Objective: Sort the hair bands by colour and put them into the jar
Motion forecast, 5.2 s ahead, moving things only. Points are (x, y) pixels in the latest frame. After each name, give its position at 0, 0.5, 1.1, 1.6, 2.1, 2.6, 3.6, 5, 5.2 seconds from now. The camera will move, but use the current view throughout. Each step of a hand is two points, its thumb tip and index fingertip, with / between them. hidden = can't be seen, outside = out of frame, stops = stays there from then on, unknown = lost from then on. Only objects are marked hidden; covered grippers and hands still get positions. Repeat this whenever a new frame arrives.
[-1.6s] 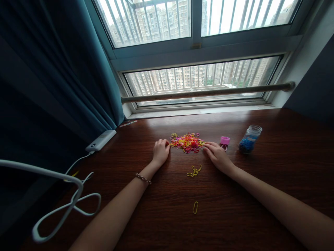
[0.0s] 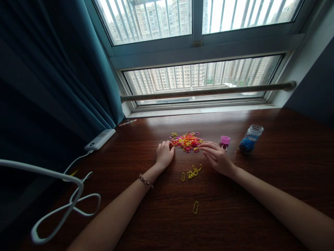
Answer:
yellow paper clip: (197, 149) (202, 140) (202, 139) (194, 151) hidden hidden hidden hidden hidden
yellow paper clip: hidden hidden (185, 151) (184, 151) (189, 154) (196, 161) hidden hidden hidden
left hand: (173, 147)/(172, 147) (180, 148)/(180, 150) (185, 152)/(182, 152) (183, 150)/(181, 151) (187, 154)/(185, 156) (180, 148)/(182, 149) (180, 150)/(180, 152) (178, 147)/(180, 142) (179, 148)/(180, 147)
right hand: (204, 154)/(198, 151) (207, 147)/(202, 142) (209, 145)/(203, 141) (205, 159)/(197, 155) (204, 148)/(199, 141) (208, 144)/(203, 144) (198, 160)/(195, 166) (197, 163)/(195, 170) (197, 163)/(195, 170)

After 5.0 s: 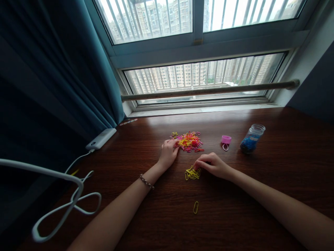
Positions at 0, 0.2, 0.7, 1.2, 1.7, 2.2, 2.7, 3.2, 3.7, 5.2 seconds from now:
yellow paper clip: hidden hidden hidden hidden (181, 143) (183, 141) (192, 138) (186, 167) hidden hidden
left hand: (178, 147)/(181, 142) (179, 148)/(180, 146) (178, 147)/(183, 143) (177, 144)/(178, 143) (177, 142)/(178, 142) (176, 141)/(178, 146) (182, 149)/(184, 152) (173, 143)/(175, 142) (172, 144)/(172, 144) (177, 145)/(179, 144)
right hand: (197, 163)/(195, 170) (197, 163)/(195, 170) (197, 163)/(195, 170) (199, 160)/(195, 164) (183, 155)/(179, 146) (188, 146)/(182, 142) (193, 138)/(194, 137) (189, 164)/(185, 163) (191, 147)/(187, 148) (191, 142)/(193, 149)

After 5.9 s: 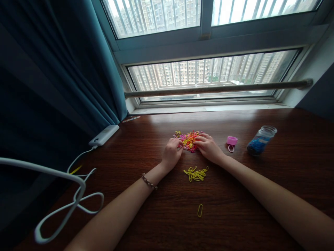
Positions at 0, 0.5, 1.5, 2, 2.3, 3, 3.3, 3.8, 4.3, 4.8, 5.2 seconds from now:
yellow paper clip: (183, 146) (198, 165) hidden hidden hidden hidden hidden hidden hidden hidden hidden
yellow paper clip: hidden hidden hidden hidden hidden hidden hidden (201, 135) (203, 133) (189, 165) (192, 164)
left hand: (183, 146)/(184, 146) (195, 165)/(200, 163) (180, 146)/(185, 144) (178, 145)/(184, 142) (179, 145)/(180, 144) (176, 145)/(181, 145) (173, 144)/(179, 142) (177, 141)/(177, 139) (194, 156)/(194, 162) (174, 138)/(176, 144) (176, 140)/(177, 145)
right hand: (197, 145)/(192, 145) (200, 140)/(195, 138) (202, 137)/(201, 133) (198, 145)/(192, 144) (200, 141)/(197, 140) (203, 139)/(202, 139) (204, 138)/(201, 135) (203, 136)/(201, 137) (205, 135)/(202, 134) (190, 162)/(190, 164) (194, 149)/(189, 146)

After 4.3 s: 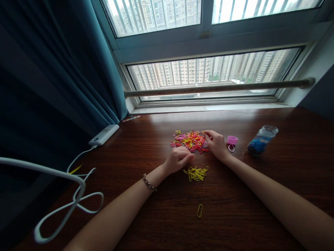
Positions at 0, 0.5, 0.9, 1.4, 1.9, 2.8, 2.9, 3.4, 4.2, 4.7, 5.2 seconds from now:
yellow paper clip: (203, 132) (189, 165) (192, 164) (192, 164) (192, 164) (192, 164) hidden hidden hidden hidden hidden
yellow paper clip: hidden hidden hidden (176, 141) (189, 148) (184, 163) (184, 163) hidden hidden hidden hidden
left hand: (193, 155)/(194, 161) (174, 138)/(176, 144) (176, 139)/(177, 144) (174, 142)/(176, 141) (186, 148)/(187, 145) (180, 146)/(185, 144) (180, 145)/(183, 143) (182, 146)/(183, 145) (186, 151)/(190, 150) (180, 145)/(185, 142) (180, 145)/(185, 143)
right hand: (205, 134)/(202, 133) (190, 162)/(190, 164) (194, 148)/(189, 145) (197, 142)/(194, 142) (199, 139)/(200, 138) (201, 139)/(198, 138) (203, 138)/(201, 137) (203, 141)/(200, 139) (205, 136)/(200, 132) (208, 136)/(202, 131) (208, 136)/(204, 131)

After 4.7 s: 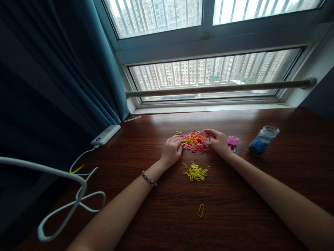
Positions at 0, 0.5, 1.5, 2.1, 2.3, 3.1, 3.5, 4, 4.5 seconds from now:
yellow paper clip: hidden hidden hidden hidden (200, 142) (198, 140) (192, 162) hidden hidden
right hand: (209, 136)/(203, 131) (209, 136)/(205, 131) (215, 138)/(206, 136) (207, 140)/(200, 140) (203, 143)/(200, 144) (199, 143)/(198, 140) (194, 161)/(189, 161) (195, 146)/(191, 144) (196, 147)/(190, 142)

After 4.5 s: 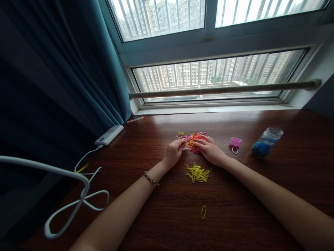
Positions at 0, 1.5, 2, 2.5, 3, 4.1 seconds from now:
yellow paper clip: hidden hidden hidden (187, 143) (184, 141) (192, 149)
left hand: (185, 145)/(188, 143) (190, 148)/(192, 144) (190, 149)/(191, 146) (188, 147)/(190, 145) (183, 143)/(183, 143) (190, 149)/(190, 144)
right hand: (198, 149)/(192, 143) (201, 144)/(197, 144) (203, 142)/(199, 142) (205, 140)/(203, 139) (203, 140)/(203, 136) (196, 148)/(194, 147)

